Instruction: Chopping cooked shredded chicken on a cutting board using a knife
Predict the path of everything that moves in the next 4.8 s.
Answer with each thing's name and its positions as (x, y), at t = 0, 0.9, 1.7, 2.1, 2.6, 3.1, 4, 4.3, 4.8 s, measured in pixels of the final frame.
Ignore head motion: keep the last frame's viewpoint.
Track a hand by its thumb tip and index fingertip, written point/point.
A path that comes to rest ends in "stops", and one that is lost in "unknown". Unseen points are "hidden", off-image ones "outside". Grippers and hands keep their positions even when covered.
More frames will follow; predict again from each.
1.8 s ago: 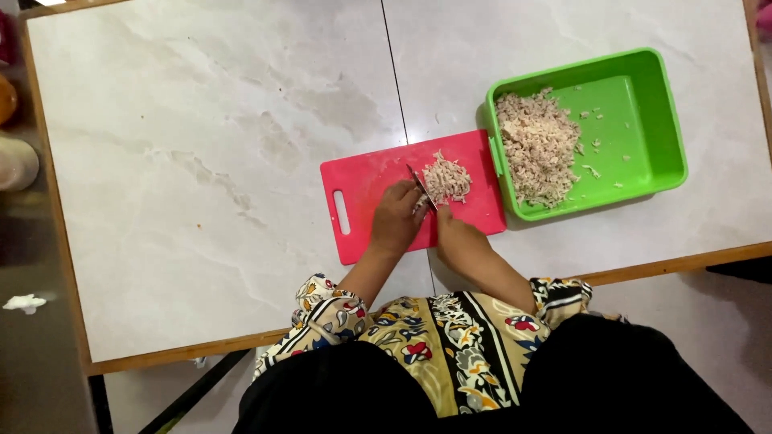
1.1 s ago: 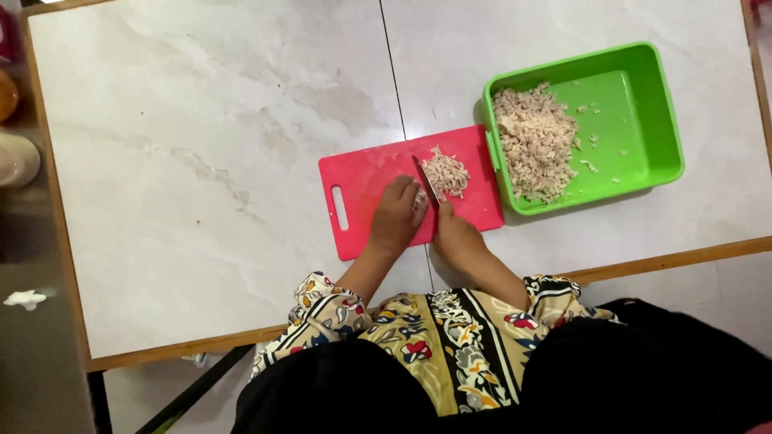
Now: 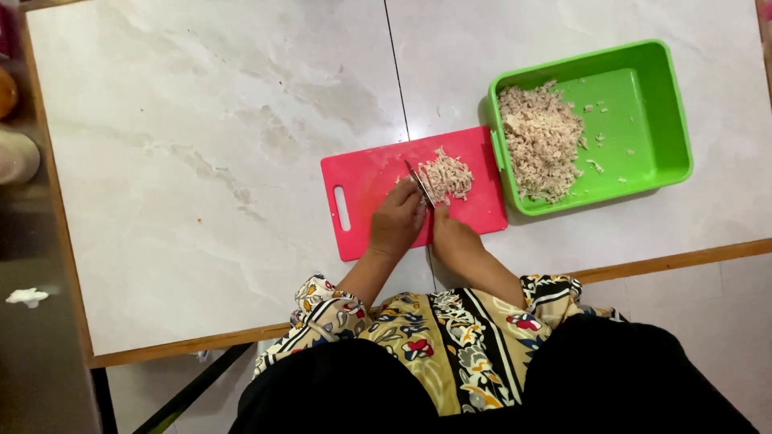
right hand: (444, 238)/(444, 216) (446, 242)/(449, 224) (443, 242)/(447, 219) (446, 238)/(450, 221) (442, 239)/(443, 222) (445, 240)/(445, 223) (441, 241)/(449, 229) (443, 247)/(449, 235) (440, 237)/(445, 228)

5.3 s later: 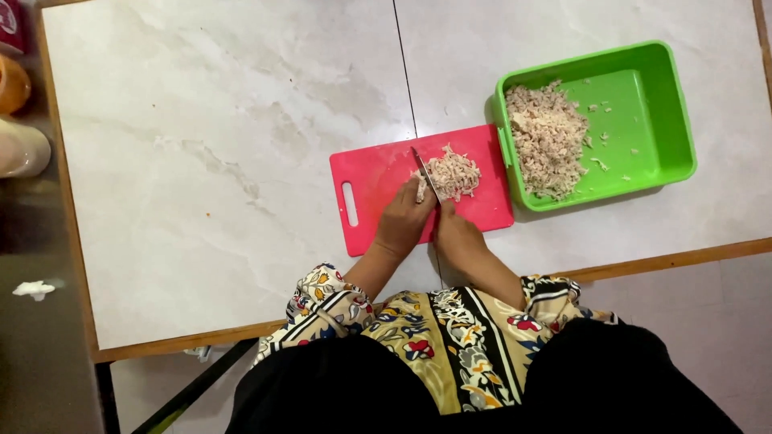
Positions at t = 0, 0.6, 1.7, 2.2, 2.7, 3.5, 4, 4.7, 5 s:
small kitchen knife: (428, 180) (433, 190) (432, 195) (426, 183) (435, 188) (428, 182) (433, 186) stops
right hand: (442, 229)/(445, 217) (448, 243)/(450, 231) (447, 249)/(451, 235) (442, 238)/(444, 221) (443, 242)/(450, 227) (440, 235)/(445, 221) (449, 242)/(451, 227) (443, 234)/(449, 220) (441, 245)/(446, 230)

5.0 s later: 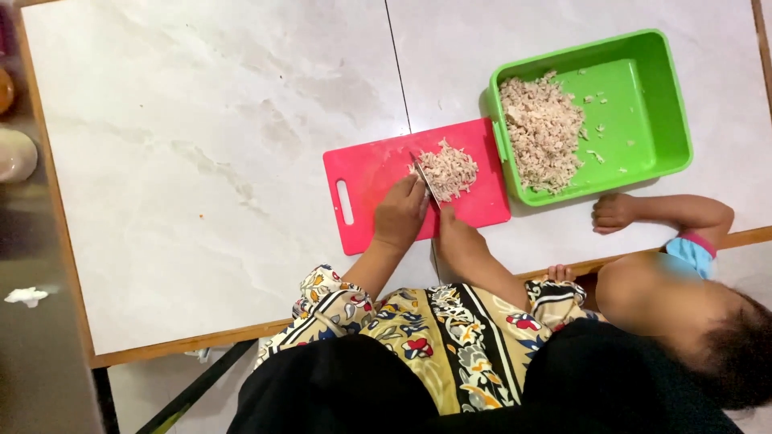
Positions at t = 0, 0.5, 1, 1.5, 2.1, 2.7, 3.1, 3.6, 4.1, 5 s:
small kitchen knife: (428, 184) (426, 176) (432, 186) (434, 184) (434, 186) (441, 188) (442, 187) (436, 179) (445, 187) (441, 186)
left hand: (426, 195)/(423, 182) (427, 195)/(422, 181) (427, 199)/(425, 185) (429, 199)/(426, 186) (428, 199)/(424, 186) (438, 205)/(424, 190) (430, 198)/(429, 175) (429, 195)/(432, 181) (435, 205)/(432, 178) (429, 195)/(427, 180)
right hand: (441, 240)/(445, 225) (443, 230)/(446, 213) (443, 239)/(449, 225) (443, 243)/(448, 228) (446, 242)/(451, 227) (452, 238)/(457, 229) (457, 237)/(462, 229) (450, 231)/(452, 217) (460, 230)/(463, 221) (456, 242)/(462, 232)

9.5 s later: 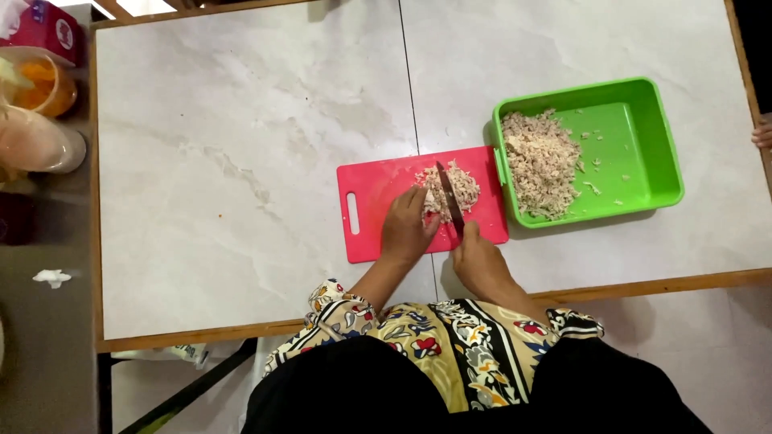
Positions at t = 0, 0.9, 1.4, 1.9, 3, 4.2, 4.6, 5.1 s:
small kitchen knife: (451, 200) (429, 199) (434, 202) (438, 200) (436, 201) (435, 203) (442, 201) (432, 198)
left hand: (438, 222)/(426, 192) (425, 213)/(425, 198) stops
right hand: (461, 248)/(466, 241) (440, 251)/(445, 234) (447, 251)/(451, 235) (451, 246)/(456, 236) (449, 251)/(454, 239) (447, 254)/(452, 242) (457, 250)/(460, 241) (447, 249)/(451, 233)

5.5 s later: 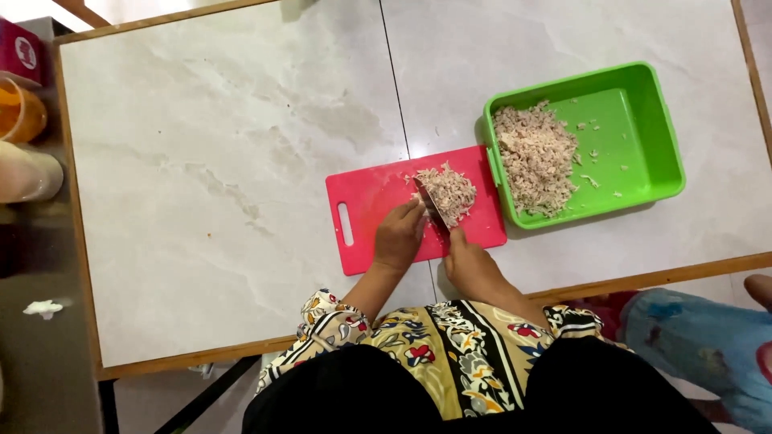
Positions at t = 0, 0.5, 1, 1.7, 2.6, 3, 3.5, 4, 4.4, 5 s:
right hand: (449, 258)/(454, 247) (445, 249)/(448, 230) (448, 254)/(451, 237) (450, 259)/(456, 249) (443, 254)/(448, 231) (449, 255)/(455, 239) (450, 254)/(455, 241) (448, 255)/(448, 238) (455, 258)/(453, 244) (456, 253)/(457, 242)

